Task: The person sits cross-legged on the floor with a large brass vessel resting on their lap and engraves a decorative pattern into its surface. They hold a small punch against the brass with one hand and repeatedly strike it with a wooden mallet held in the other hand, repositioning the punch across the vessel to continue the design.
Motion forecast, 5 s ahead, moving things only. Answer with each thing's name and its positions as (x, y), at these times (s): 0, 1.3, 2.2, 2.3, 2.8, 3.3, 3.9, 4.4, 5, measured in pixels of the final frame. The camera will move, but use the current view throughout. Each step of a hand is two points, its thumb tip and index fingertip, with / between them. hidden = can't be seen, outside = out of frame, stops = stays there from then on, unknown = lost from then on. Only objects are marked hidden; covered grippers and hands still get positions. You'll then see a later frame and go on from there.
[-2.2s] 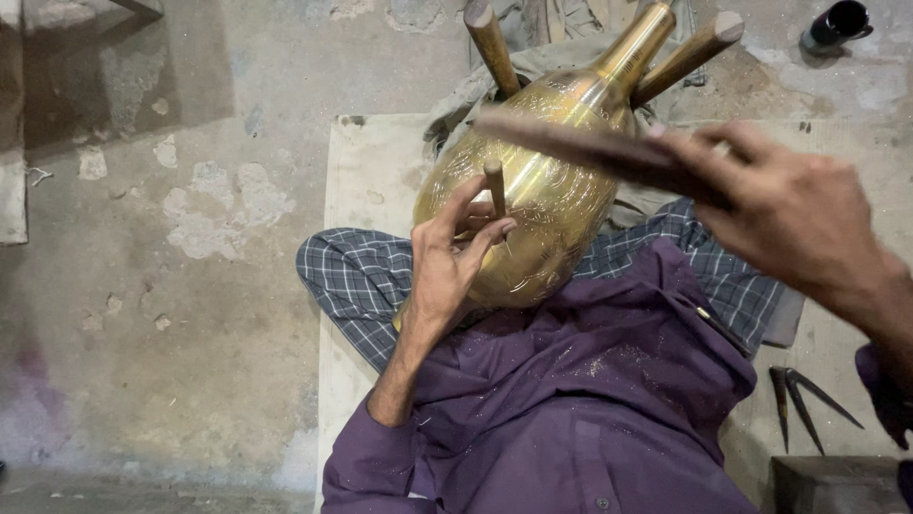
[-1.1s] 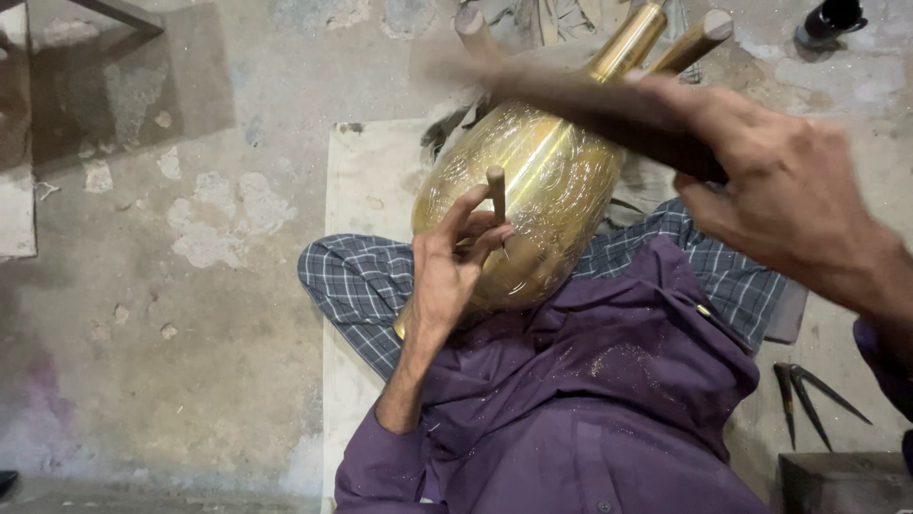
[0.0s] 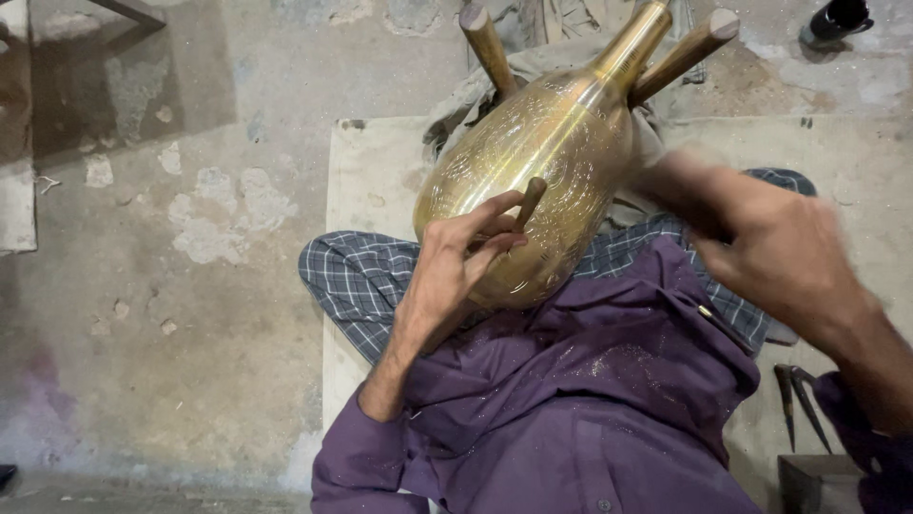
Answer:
wooden mallet stick: (685, 193) (671, 286) (682, 239) (667, 243) (645, 272) (659, 226) (627, 140) (630, 167) (646, 174)
small engraving punch: (526, 211) (569, 267) (567, 248) (568, 250) (566, 259) (554, 234) (502, 215) (478, 221) (503, 203)
left hand: (513, 240)/(519, 191) (530, 271)/(571, 251) (529, 259)/(572, 234) (528, 260)/(570, 237) (529, 262)/(568, 241) (520, 254)/(554, 215) (501, 239)/(494, 195) (490, 238)/(463, 200) (505, 230)/(495, 183)
right hand: (698, 231)/(678, 174) (664, 291)/(680, 273) (641, 298)/(668, 285) (639, 303)/(666, 292) (644, 313)/(663, 292) (666, 278)/(691, 250) (704, 182)/(684, 121) (719, 184)/(669, 144) (692, 198)/(666, 156)

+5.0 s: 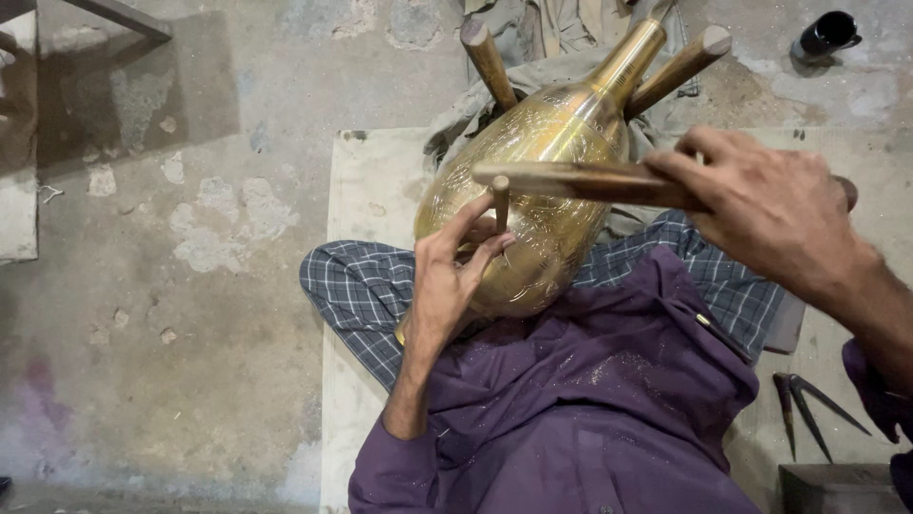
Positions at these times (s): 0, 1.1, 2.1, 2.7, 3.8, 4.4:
wooden mallet stick: (642, 184) (651, 175) (656, 224) (658, 163) (633, 212) (599, 196)
small engraving punch: (502, 213) (499, 218) (546, 241) (503, 235) (491, 254) (497, 251)
left hand: (504, 240)/(494, 193) (499, 237)/(492, 195) (515, 267)/(547, 222) (499, 256)/(496, 215) (490, 265)/(479, 234) (502, 268)/(492, 236)
right hand: (687, 208)/(662, 167) (715, 191)/(692, 153) (697, 250)/(693, 201) (691, 221)/(681, 140) (694, 214)/(637, 180) (669, 231)/(645, 171)

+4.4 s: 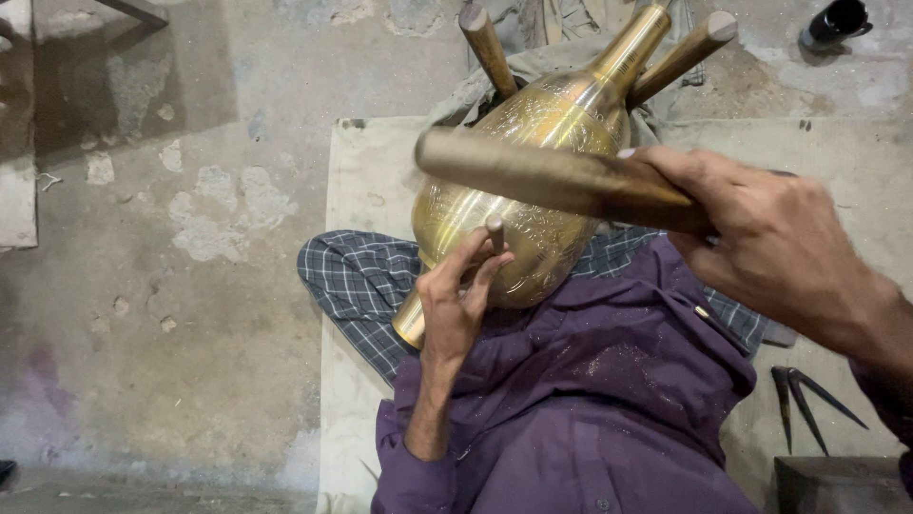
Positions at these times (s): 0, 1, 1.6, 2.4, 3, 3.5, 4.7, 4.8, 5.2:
wooden mallet stick: (599, 187) (639, 225) (649, 212) (688, 240) (659, 225) (609, 192) (585, 176) (618, 204) (607, 196)
small engraving punch: (496, 243) (514, 229) (527, 233) (555, 247) (495, 234) (495, 232) (496, 235) stops
left hand: (501, 260)/(492, 227) (510, 254)/(506, 208) (511, 258)/(520, 219) (526, 269)/(553, 232) (503, 251)/(495, 207) (499, 252)/(487, 213) (501, 258)/(489, 221) stops
right hand: (670, 224)/(646, 162) (688, 256)/(665, 200) (708, 227)/(691, 196) (672, 248)/(688, 228) (666, 272)/(679, 240) (664, 241)/(652, 170) (660, 213)/(626, 138) (668, 217)/(615, 174) (677, 218)/(645, 157)

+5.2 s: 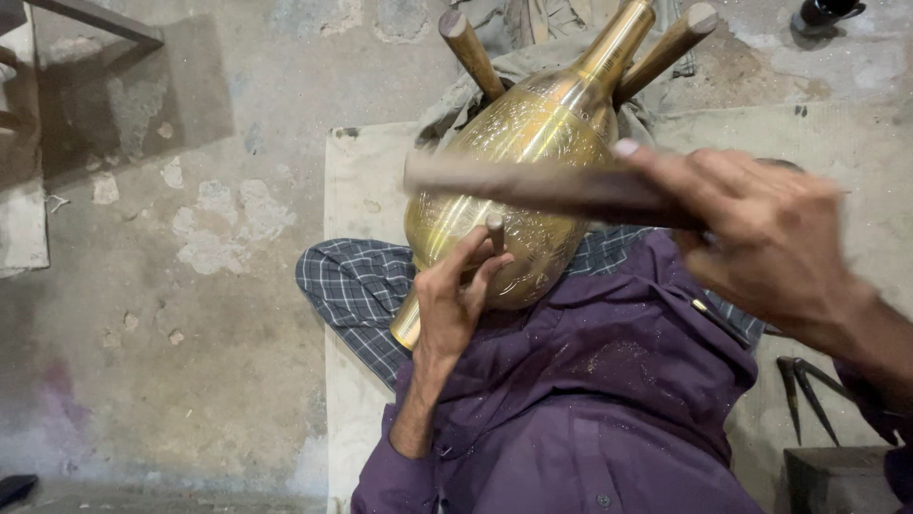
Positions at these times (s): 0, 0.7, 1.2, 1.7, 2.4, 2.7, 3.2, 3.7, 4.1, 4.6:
wooden mallet stick: (599, 193) (641, 221) (648, 251) (661, 285) (656, 254) (648, 278) (681, 267) (611, 233) (609, 200) (608, 214)
small engraving punch: (496, 240) (521, 242) (554, 257) (567, 277) (567, 260) (567, 267) (554, 255) (502, 254) (509, 249) (484, 260)
left hand: (499, 261)/(487, 224) (512, 265)/(514, 232) (525, 276)/(555, 242) (525, 288)/(565, 261) (522, 272)/(560, 243) (524, 271)/(566, 250) (517, 271)/(551, 238) (507, 265)/(503, 235) (501, 268)/(498, 233) (497, 271)/(480, 239)
right hand: (671, 212)/(634, 152) (709, 228)/(655, 190) (684, 275)/(683, 242) (651, 298)/(680, 271) (648, 313)/(669, 279) (654, 317)/(666, 291) (660, 297)/(687, 271) (700, 252)/(666, 208) (683, 214)/(655, 164) (693, 216)/(661, 174)

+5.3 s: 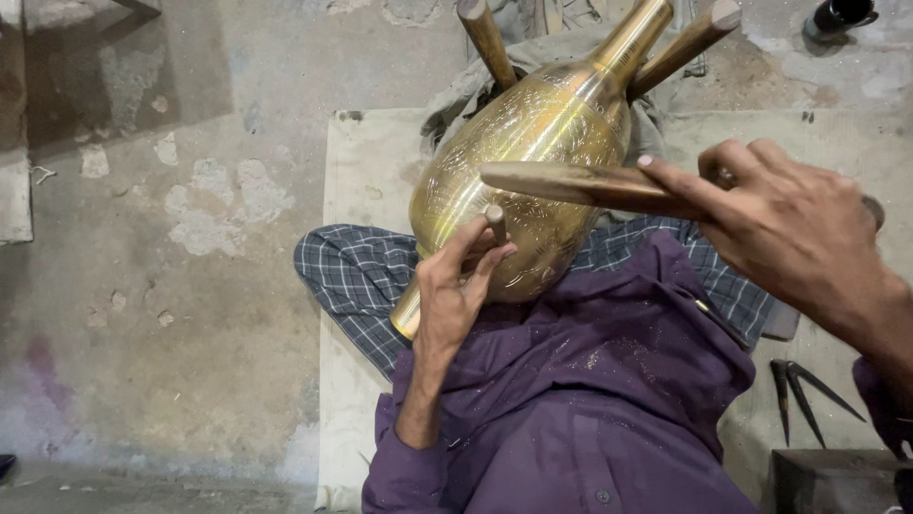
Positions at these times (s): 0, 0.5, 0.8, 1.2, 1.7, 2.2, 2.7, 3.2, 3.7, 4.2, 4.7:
wooden mallet stick: (649, 191) (658, 199) (674, 199) (670, 190) (613, 247) (625, 253) (684, 245) (674, 201) (679, 179) (671, 141) (658, 125)
small engraving punch: (498, 231) (505, 236) (488, 230) (360, 245) (392, 142) (395, 149) (371, 156) (485, 189) (513, 194) (508, 190) (483, 198)
left hand: (502, 250)/(491, 214) (508, 251)/(497, 214) (494, 248)/(484, 217) (395, 246)/(353, 228) (417, 137)/(386, 118) (409, 127)/(391, 123) (400, 151)/(366, 135) (494, 219)/(479, 169) (503, 227)/(509, 174) (502, 225)/(502, 178) (497, 222)/(474, 181)
right hand: (702, 216)/(661, 170) (727, 202)/(674, 165) (743, 219)/(706, 178) (628, 274)/(638, 237) (578, 264)/(582, 200) (598, 296)/(604, 213) (647, 302)/(657, 224) (696, 272)/(691, 190) (746, 221)/(708, 163) (744, 166)/(694, 104) (729, 135)/(668, 82)

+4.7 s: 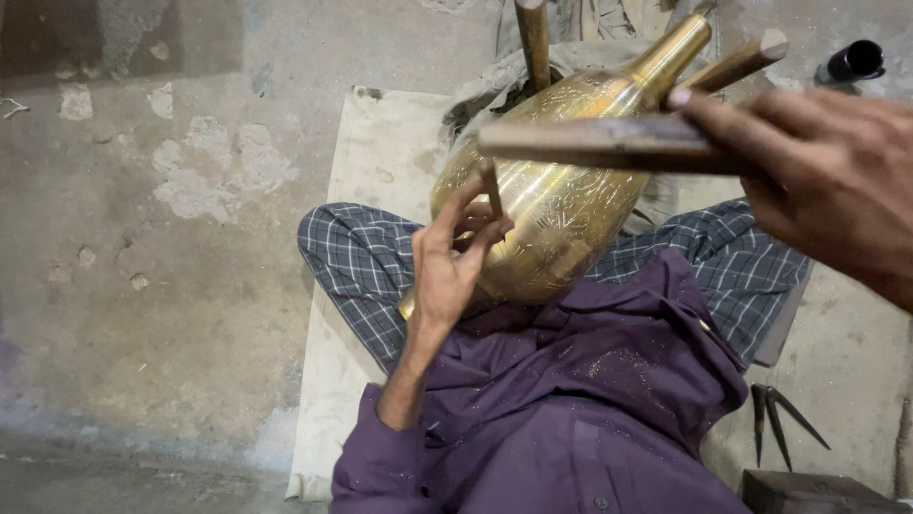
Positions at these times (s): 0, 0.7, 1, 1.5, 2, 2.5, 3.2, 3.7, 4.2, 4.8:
wooden mallet stick: (678, 146) (625, 101) (643, 143) (637, 149) (674, 167) (678, 167) (677, 196) (692, 239) (682, 241) (670, 174)
small engraving punch: (494, 196) (483, 202) (485, 204) (492, 211) (501, 205) (516, 202) (542, 213) (562, 235) (546, 223) (506, 200)
left hand: (504, 222)/(487, 177) (498, 229)/(469, 184) (499, 230)/(472, 187) (500, 236)/(489, 195) (507, 231)/(498, 186) (512, 233)/(509, 186) (518, 239)/(538, 195) (528, 256)/(564, 222) (516, 235)/(540, 211) (510, 229)/(498, 183)
right hand: (743, 164)/(695, 105) (707, 140)/(637, 88) (720, 141)/(637, 96) (734, 172)/(672, 107) (746, 198)/(700, 127) (742, 200)/(711, 137) (734, 226)/(714, 167) (720, 263)/(730, 226) (710, 284)/(717, 233) (708, 234)/(717, 155)

